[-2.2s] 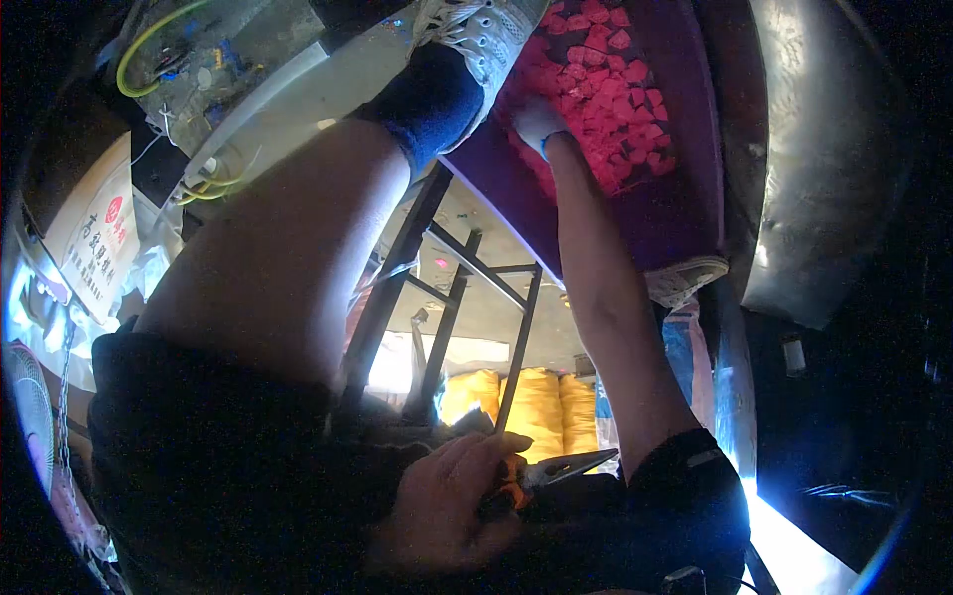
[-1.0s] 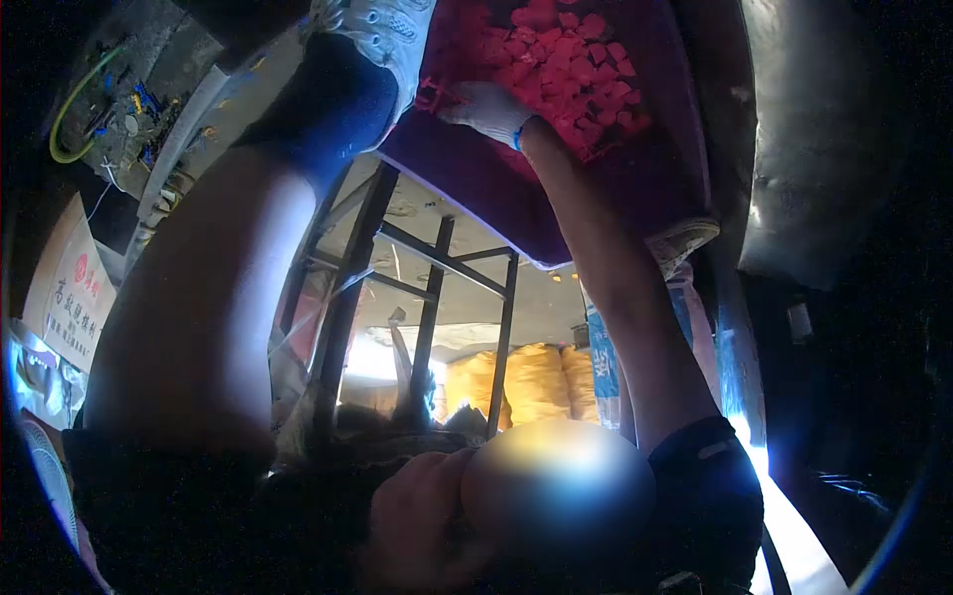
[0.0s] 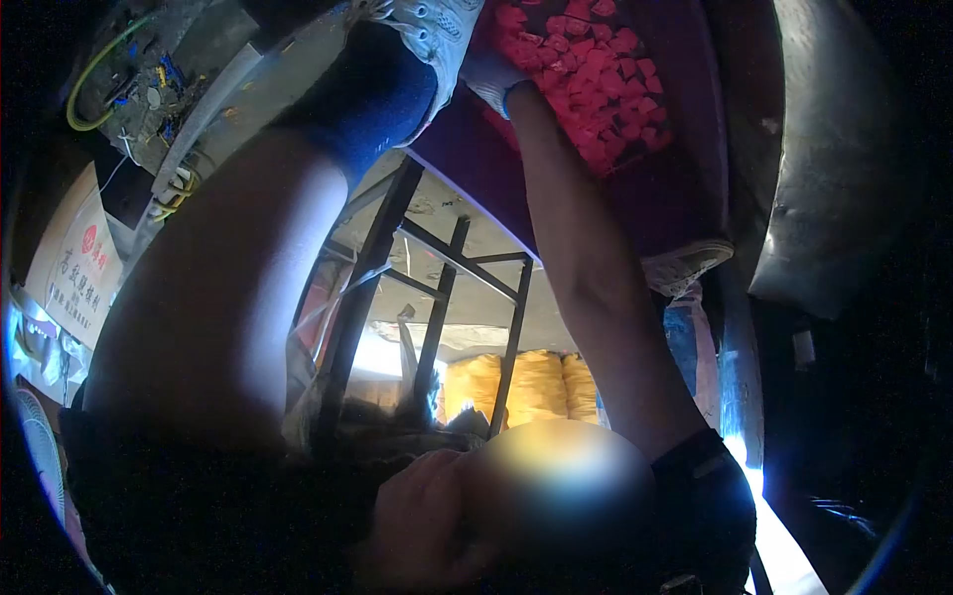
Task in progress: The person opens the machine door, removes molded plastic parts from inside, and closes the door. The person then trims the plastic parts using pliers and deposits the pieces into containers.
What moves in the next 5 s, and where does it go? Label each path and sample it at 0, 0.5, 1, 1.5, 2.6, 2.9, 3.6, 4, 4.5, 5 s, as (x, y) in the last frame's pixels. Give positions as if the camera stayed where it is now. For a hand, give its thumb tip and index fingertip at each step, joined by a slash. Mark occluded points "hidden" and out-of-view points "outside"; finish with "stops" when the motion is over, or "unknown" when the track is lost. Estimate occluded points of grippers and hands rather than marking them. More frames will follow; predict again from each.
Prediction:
orange-handled needle-nose pliers: hidden hidden (530, 514) (539, 567) outside outside outside outside outside outside
bunch of pink plastic runners: hidden hidden (471, 126) (494, 172) (661, 572) (656, 585) (652, 510) (652, 510) hidden hidden
left hand: (488, 507)/(494, 452) (492, 502)/(500, 450) (504, 544)/(510, 477) (510, 591)/(538, 542) outside outside outside outside outside outside
right hand: (447, 70)/(451, 61) (440, 85)/(443, 76) (480, 154)/(477, 143) (500, 211)/(501, 194) outside/(654, 568) (642, 591)/(659, 576) (653, 550)/(660, 542) outside outside outside

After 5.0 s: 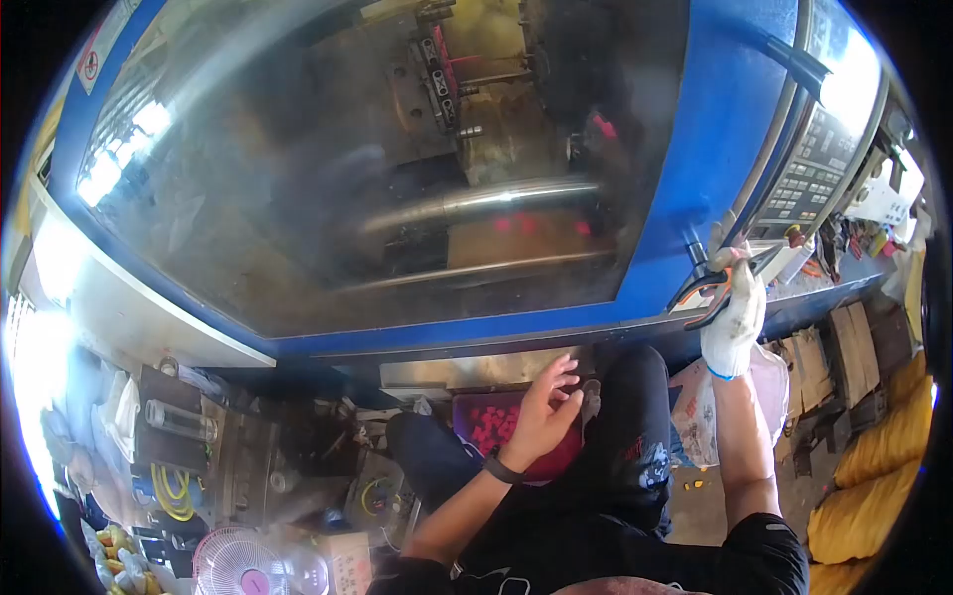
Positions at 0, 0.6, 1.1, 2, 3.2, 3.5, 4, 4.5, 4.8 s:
orange-handled needle-nose pliers: (721, 275) (585, 308) (516, 132) (459, 77) (468, 77) (470, 79) hidden hidden hidden
blue sliding machine door with window: (410, 171) (305, 183) (194, 176) (198, 297) (199, 323) (198, 327) stops
pink molded parts on runner: (445, 57) (445, 57) (445, 57) (449, 56) (456, 64) (461, 72) hidden hidden hidden
left hand: (579, 398)/(566, 355) (484, 342)/(460, 296) (440, 299)/(429, 274) (366, 310)/(366, 310) (367, 307)/(360, 315) (351, 322)/(355, 328) (365, 297)/(363, 314) (365, 318)/(362, 328) (357, 293)/(363, 319)
right hand: (741, 269)/(719, 251) (597, 272)/(589, 267) (511, 144)/(508, 141) (458, 94)/(459, 94) (450, 74)/(468, 74) (453, 78)/(460, 80) (449, 45)/(460, 44) (446, 32)/(450, 37) (442, 28)/(447, 28)

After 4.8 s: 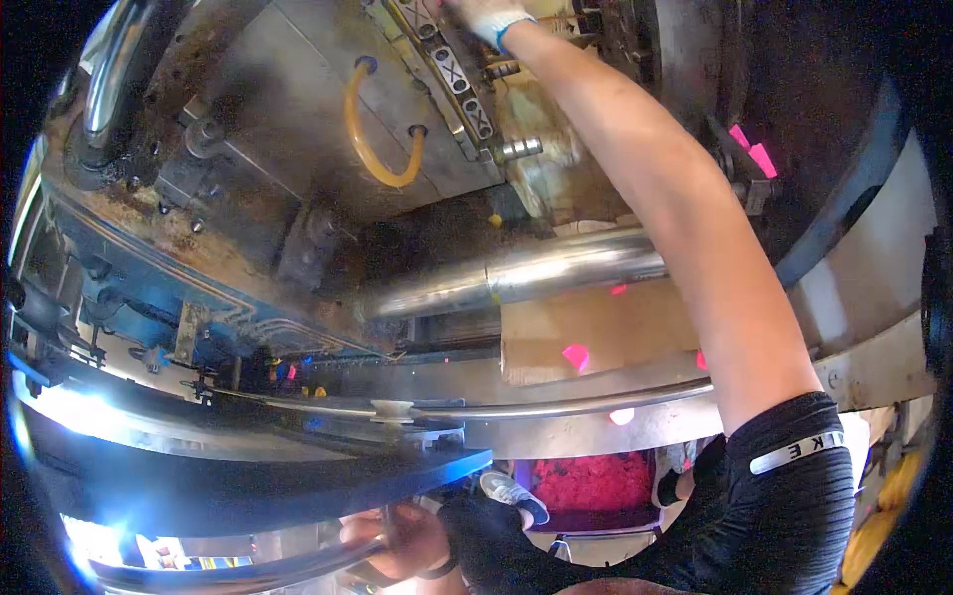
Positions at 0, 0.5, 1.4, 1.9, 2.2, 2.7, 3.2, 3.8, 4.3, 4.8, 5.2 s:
orange-handled needle-nose pliers: hidden hidden (541, 67) (767, 242) (708, 514) hidden hidden hidden (668, 520) (627, 493) (587, 497)
blue sliding machine door with window: (194, 476) (192, 474) (165, 432) (129, 309) (198, 237) (434, 239) (512, 309) (563, 305) (705, 250) (672, 251) (672, 251)
left hand: (362, 515)/(381, 528) (377, 533)/(379, 526) (384, 538)/(382, 521) (499, 591)/(488, 546) outside/(647, 553) (841, 511)/(846, 474) (859, 507)/(859, 472) (870, 479)/(866, 454) (828, 522)/(839, 495) (579, 541)/(581, 532) (561, 547)/(561, 534)
right hand: outside outside (521, 60)/(526, 72) (750, 240)/(708, 240) (710, 498)/(693, 504) (664, 513)/(652, 519) (682, 497)/(656, 492) (684, 507)/(666, 513) (664, 500)/(657, 508) (621, 494)/(612, 492) (571, 484)/(573, 486)

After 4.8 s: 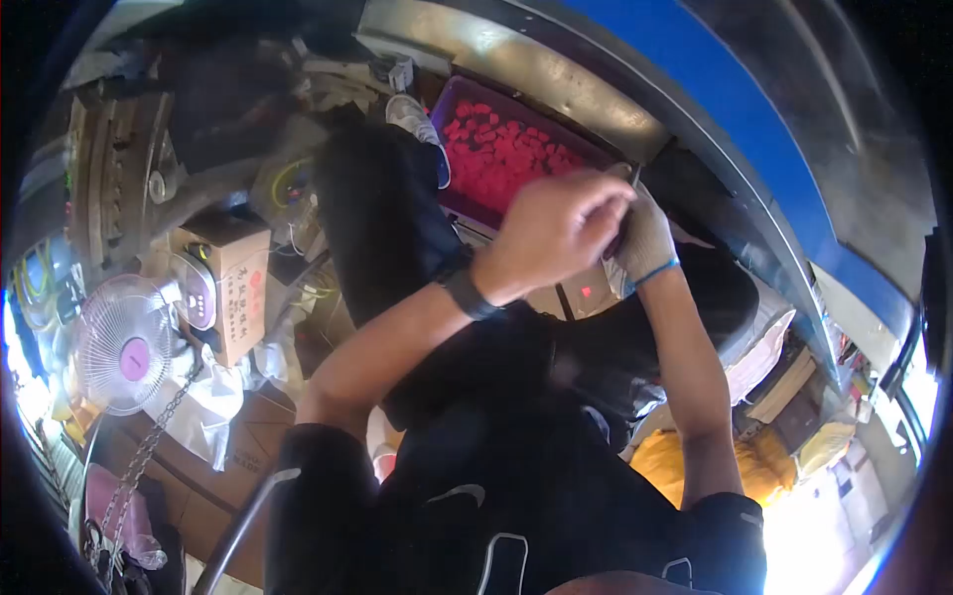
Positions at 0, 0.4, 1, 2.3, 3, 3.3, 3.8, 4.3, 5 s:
orange-handled needle-nose pliers: (631, 190) (535, 175) (504, 146) hidden hidden hidden hidden (571, 214) (558, 208)
left hand: (620, 206)/(627, 193) (542, 210)/(545, 189) (460, 196)/(464, 176) (455, 195)/(457, 181) (462, 189)/(464, 178) (467, 201)/(469, 191) (464, 198)/(463, 187) (462, 194)/(461, 184) (470, 188)/(472, 173)
right hand: (624, 187)/(612, 177) (524, 148)/(522, 153) (493, 149)/(500, 148) (492, 178)/(504, 175) (521, 166)/(542, 163) (526, 166)/(544, 161) (541, 183)/(559, 180) (552, 196)/(562, 192) (542, 184)/(557, 190)

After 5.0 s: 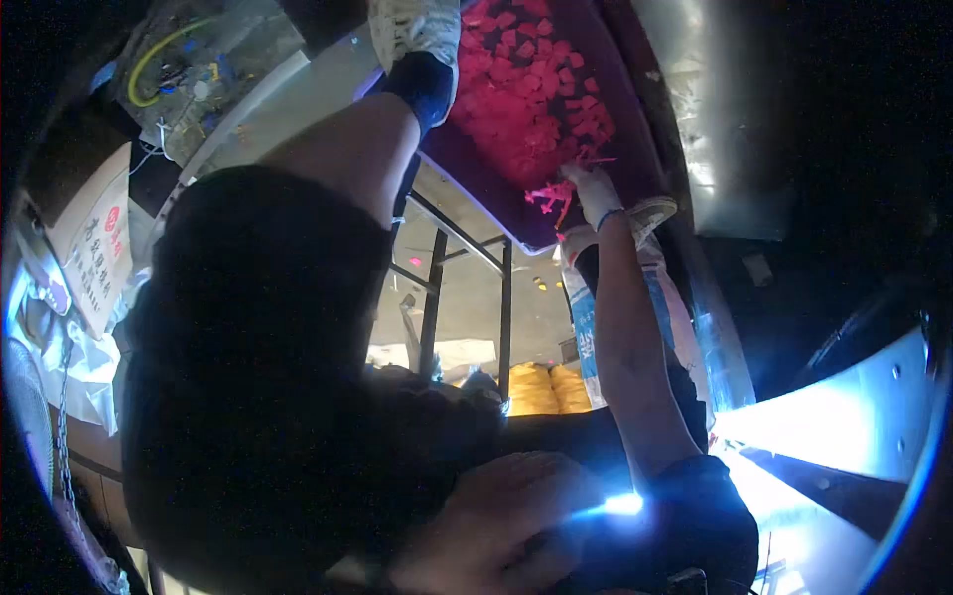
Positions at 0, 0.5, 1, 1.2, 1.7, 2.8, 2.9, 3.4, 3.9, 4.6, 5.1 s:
orange-handled needle-nose pliers: (567, 205) (567, 221) (618, 353) (626, 454) (669, 562) (646, 454) (645, 461) (663, 513) (688, 571) (696, 513) (690, 509)
bunch of pink plastic runners: (563, 187) (563, 204) (623, 326) (660, 430) (692, 555) (658, 461) (662, 453) hidden hidden hidden hidden
left hand: (582, 515)/(604, 499) (568, 555)/(584, 546) (587, 565)/(595, 562) (601, 581)/(621, 577) (673, 496)/(682, 484) (626, 378)/(634, 354) (627, 382)/(632, 357) (613, 360)/(617, 342) (609, 362)/(605, 336) (611, 391)/(617, 363) (610, 387)/(612, 361)
right hand: (566, 168)/(575, 174) (564, 205)/(561, 190) (642, 320)/(610, 287) (674, 439)/(647, 396) (711, 563)/(710, 542) (657, 458)/(645, 448) (659, 466)/(647, 455) (688, 518)/(676, 509) (704, 577)/(704, 571) (708, 511)/(714, 512) (703, 506)/(711, 508)

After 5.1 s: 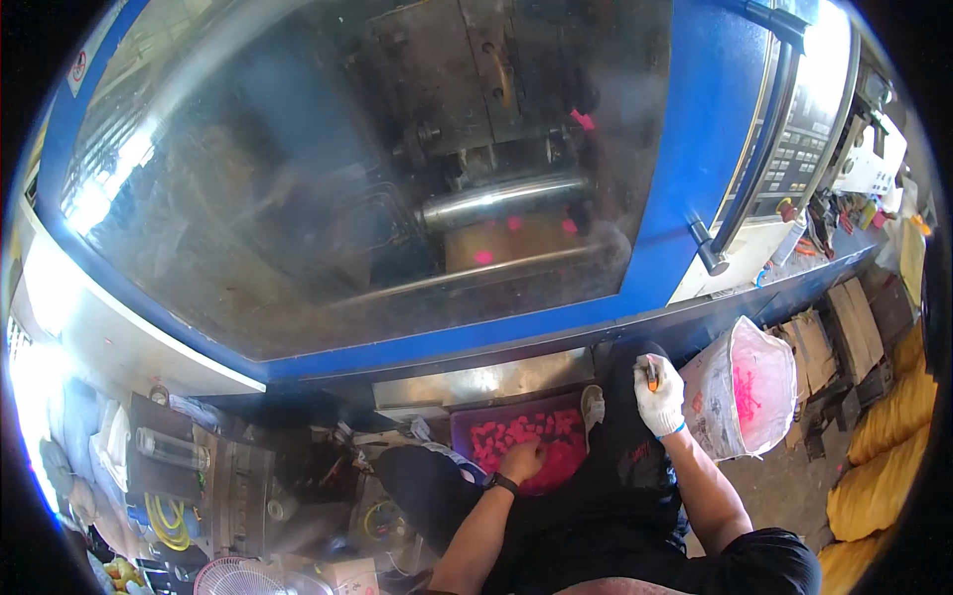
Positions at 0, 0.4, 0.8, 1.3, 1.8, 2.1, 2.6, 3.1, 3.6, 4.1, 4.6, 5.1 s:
orange-handled needle-nose pliers: (652, 379) (652, 378) (652, 377) (812, 347) (860, 376) (859, 411) (874, 400) (842, 375) (800, 239) (727, 242) (631, 252) (531, 189)
blue sliding machine door with window: (395, 167) (395, 167) (395, 167) (395, 167) (395, 167) (395, 167) (395, 167) (395, 167) (395, 167) (373, 159) (271, 172) (191, 197)
left hand: (545, 450)/(541, 447) (548, 450)/(544, 447) (548, 449)/(543, 446) (549, 449)/(545, 447) (547, 451)/(541, 449) (547, 447)/(542, 445) (547, 450)/(542, 447) (548, 449)/(545, 445) (549, 444)/(544, 441) (521, 412)/(519, 404) (459, 353)/(447, 326) (430, 305)/(407, 276)
right hand: (639, 370)/(645, 360) (639, 371)/(645, 360) (640, 369)/(644, 360) (800, 360)/(791, 308) unknown

